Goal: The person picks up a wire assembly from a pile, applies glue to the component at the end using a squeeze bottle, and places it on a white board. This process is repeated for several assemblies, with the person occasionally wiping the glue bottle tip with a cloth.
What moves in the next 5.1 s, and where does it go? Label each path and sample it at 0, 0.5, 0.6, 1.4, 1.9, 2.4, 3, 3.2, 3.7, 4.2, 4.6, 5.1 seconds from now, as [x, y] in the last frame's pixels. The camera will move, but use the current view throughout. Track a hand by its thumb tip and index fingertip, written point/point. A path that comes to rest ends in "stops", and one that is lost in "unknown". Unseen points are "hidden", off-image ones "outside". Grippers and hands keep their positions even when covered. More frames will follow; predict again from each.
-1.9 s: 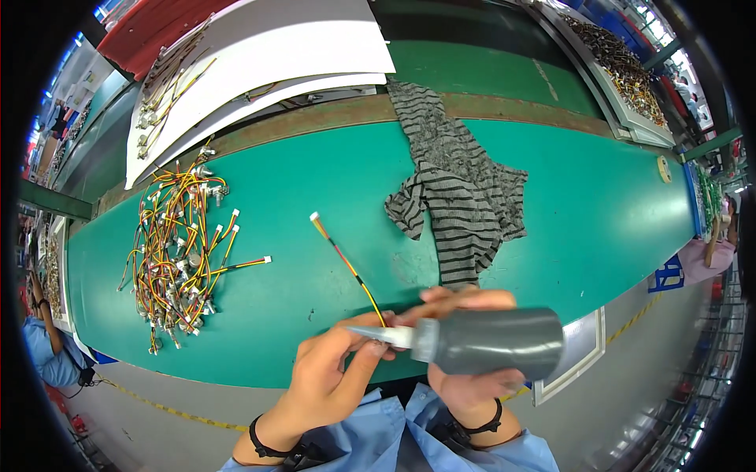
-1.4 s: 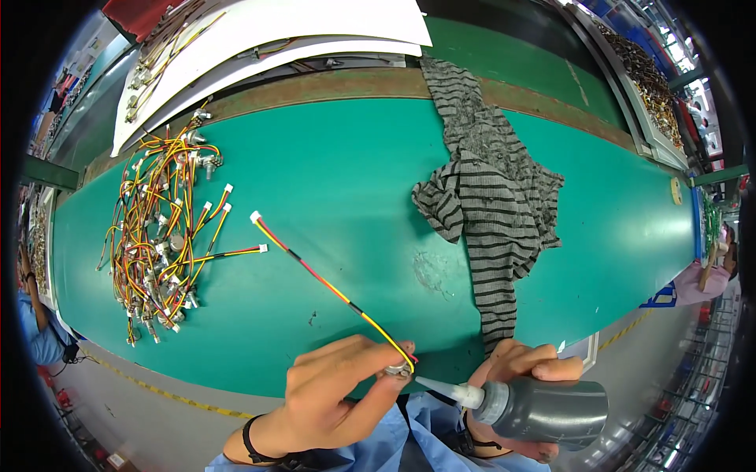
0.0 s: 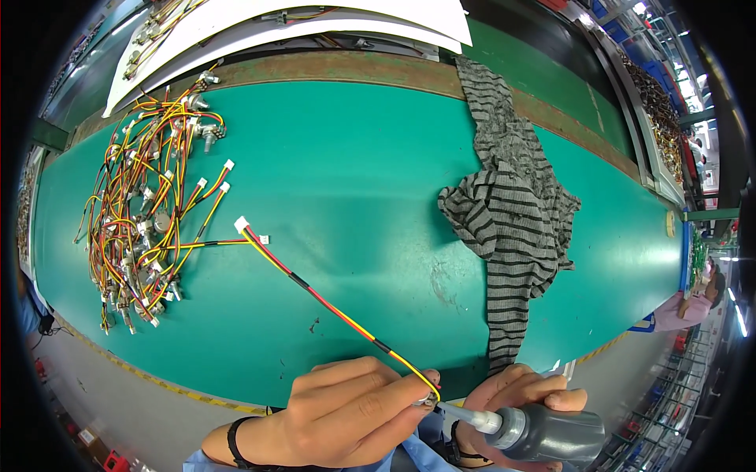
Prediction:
red-yellow-black wire assembly: [338, 312] [355, 318] [358, 317] [363, 300] [353, 300] [359, 298] [373, 300] stops
left hand: [411, 400]/[420, 380] [421, 404]/[434, 383] [421, 404]/[435, 383] [412, 407]/[425, 384] [402, 406]/[412, 385] [408, 413]/[395, 381] [406, 415]/[396, 376] [402, 415]/[393, 373] [399, 406]/[400, 364] [406, 409]/[402, 367] [404, 410]/[400, 366] [400, 409]/[398, 371]
right hand: [526, 420]/[542, 398] outside/[567, 397] outside/[566, 396] [573, 422]/[535, 412] [540, 470]/[557, 405] [540, 451]/[544, 412] outside/[553, 410] outside/[544, 410] outside/[558, 404] outside/[548, 404] outside/[541, 407] outside/[542, 408]

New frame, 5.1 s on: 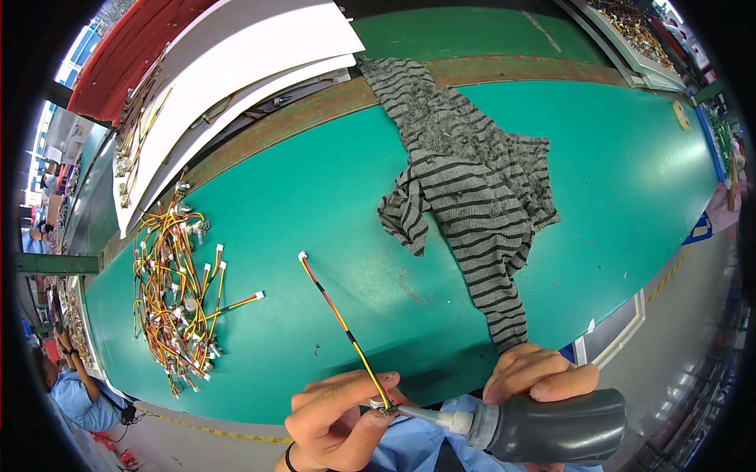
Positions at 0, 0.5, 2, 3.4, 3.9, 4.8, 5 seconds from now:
dark gray glue squeeze bottle: [543, 427] [544, 427] [572, 440] [572, 438] [569, 433] [589, 415] [575, 438]
red-yellow-black wire assembly: [340, 320] [339, 321] [418, 358] [417, 349] [421, 345] [354, 384] [359, 385]
left hand: [386, 409]/[384, 376] [382, 414]/[379, 376] [421, 446]/[443, 397] [438, 440]/[455, 399] [438, 440]/[454, 400] [445, 435]/[437, 404] [456, 430]/[441, 409]
right hand: outside/[547, 389] outside/[545, 388] outside/[602, 388] outside/[599, 375] outside/[586, 361] [615, 458]/[599, 366] outside/[601, 386]

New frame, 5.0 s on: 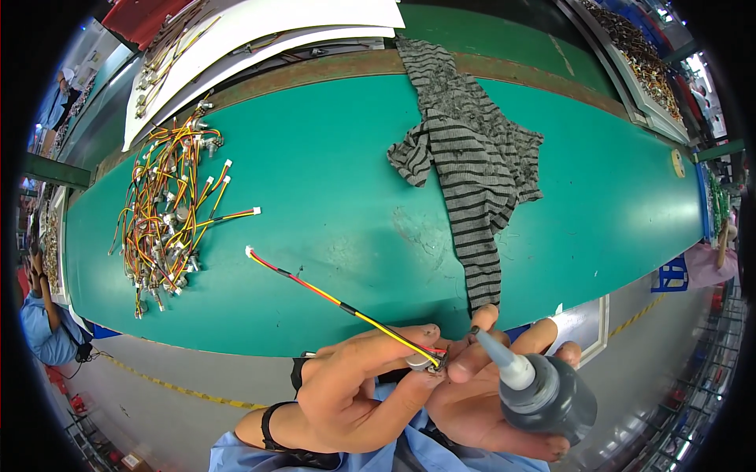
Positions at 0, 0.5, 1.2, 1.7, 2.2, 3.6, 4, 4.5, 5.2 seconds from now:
dark gray glue squeeze bottle: [547, 395] [543, 401] [553, 405] [571, 389] [578, 350] [580, 346] [578, 353] [610, 306] [602, 293]
red-yellow-black wire assembly: [340, 303] [345, 310] [360, 300] [394, 280] [370, 246] [438, 285] [414, 266] [266, 19] [205, 23]
left hand: [428, 370]/[419, 338] [434, 371]/[426, 340] [424, 371]/[424, 336] [421, 371]/[434, 334] [393, 366]/[412, 321] [440, 420]/[460, 370] [416, 388]/[433, 337] [167, 111]/[190, 68] [159, 49]/[167, 39]
right hand: [557, 455]/[575, 339] [553, 459]/[575, 341] [556, 463]/[598, 348] [582, 436]/[596, 338] [597, 391]/[575, 300] [600, 381]/[581, 297] [596, 392]/[582, 298] [620, 317]/[607, 268] [606, 308]/[613, 270]

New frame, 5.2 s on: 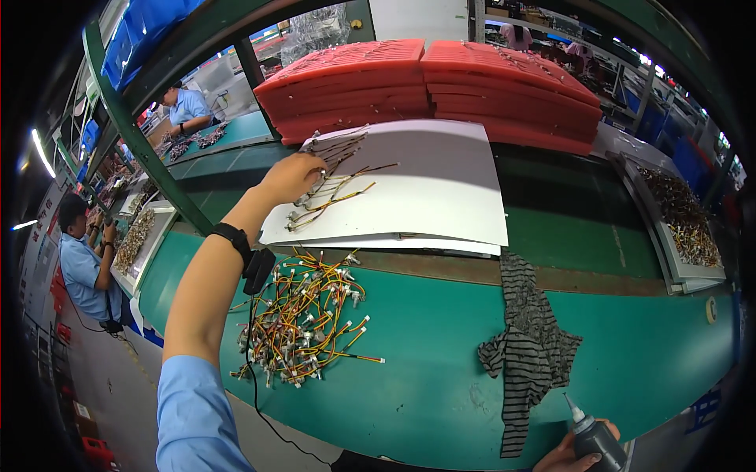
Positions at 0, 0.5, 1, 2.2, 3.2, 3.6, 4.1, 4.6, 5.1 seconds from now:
dark gray glue squeeze bottle: [597, 445] [599, 443] hidden [598, 450] [558, 445] [557, 460] [579, 446] [605, 420] [564, 424]
red-yellow-black wire assembly: [358, 172] [360, 172] [350, 163] [339, 176] stops
gray cloth with black stripes: [520, 372] [520, 372] [520, 372] [520, 372] [518, 373] [522, 375] [535, 379] [523, 385] [511, 395]
left hand: [316, 175]/[323, 168] [316, 182]/[322, 175] [304, 172]/[305, 170] [299, 350]/[305, 344] [488, 438]/[510, 416] [501, 433]/[510, 411] [515, 441]/[515, 432] [532, 460]/[522, 455] [505, 455]/[500, 458]

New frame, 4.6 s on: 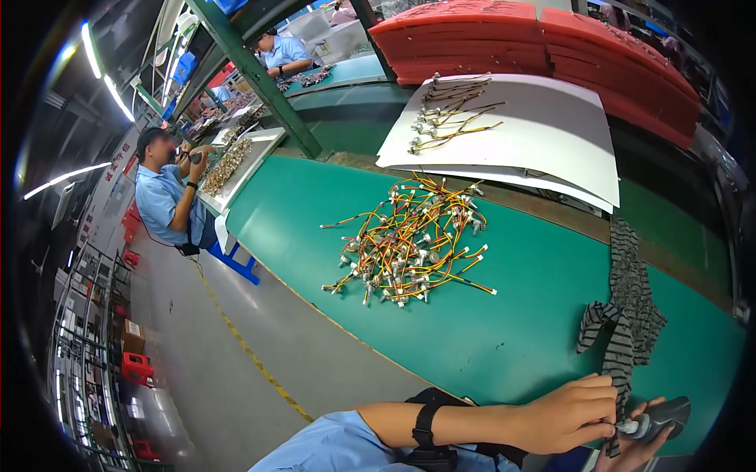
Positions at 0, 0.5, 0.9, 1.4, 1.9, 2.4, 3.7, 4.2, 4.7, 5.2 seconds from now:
dark gray glue squeeze bottle: [661, 419] [636, 405] [640, 415] [639, 426] [642, 397] [640, 427] [642, 448] [635, 438] [631, 432] [630, 429]
gray cloth with black stripes: [617, 348] [607, 352] [608, 356] [605, 344] [601, 334] [609, 342] [618, 359] [596, 346] [587, 353] [595, 366]
left hand: [605, 433]/[597, 426] [590, 416]/[583, 420] [571, 385]/[578, 381] [557, 382]/[567, 369] [576, 375]/[598, 360] [580, 395]/[594, 383] [589, 376]/[598, 355] [564, 389]/[581, 375] [559, 364]/[568, 354] [569, 384]/[577, 370]
right hand: [667, 429]/[658, 401] [656, 419]/[630, 390] [655, 422]/[637, 397] [655, 442]/[636, 404] [632, 394]/[644, 383] [619, 437]/[645, 398] outside/[654, 422] [643, 466]/[639, 418] [647, 448]/[638, 401] [643, 453]/[637, 399]

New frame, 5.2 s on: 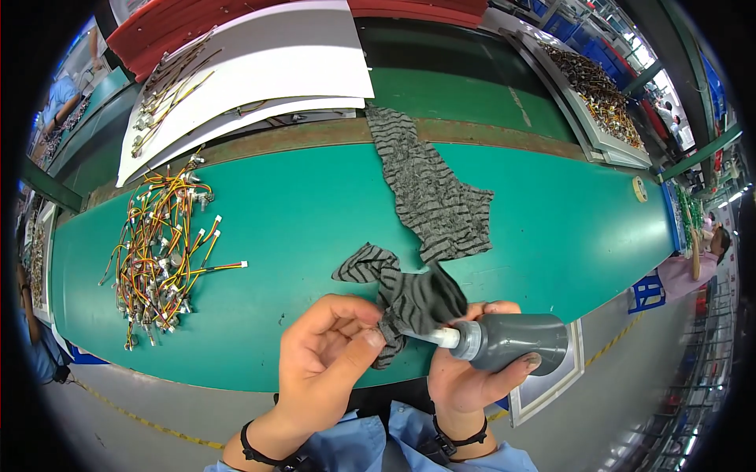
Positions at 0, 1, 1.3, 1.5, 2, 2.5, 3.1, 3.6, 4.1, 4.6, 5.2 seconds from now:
dark gray glue squeeze bottle: [508, 342] [506, 336] [512, 333] [505, 323] [524, 332] [512, 322] [505, 327] [503, 326] [504, 327] [503, 340] [474, 360]
gray cloth with black stripes: [404, 295] [407, 298] [404, 297] [391, 285] [411, 282] stops
red-yellow-black wire assembly: hidden hidden hidden hidden hidden hidden [124, 291] [296, 283] [355, 245] [365, 243] [370, 283]
left hand: [375, 336]/[374, 316] [379, 348]/[376, 337] [382, 349]/[379, 335] [390, 342]/[382, 315] [194, 346]/[185, 333] [168, 332]/[158, 323] [77, 278]/[87, 291] [280, 301]/[252, 301] [333, 306]/[324, 288] [339, 335]/[333, 311] [360, 364]/[362, 332]
right hand: [548, 361]/[496, 303] [543, 353]/[486, 308] [549, 346]/[491, 307] [544, 325]/[488, 299] [553, 341]/[506, 304] [544, 328]/[496, 292] [540, 333]/[488, 294] [546, 334]/[487, 297] [551, 335]/[486, 303] [548, 356]/[487, 310] [518, 404]/[456, 314]

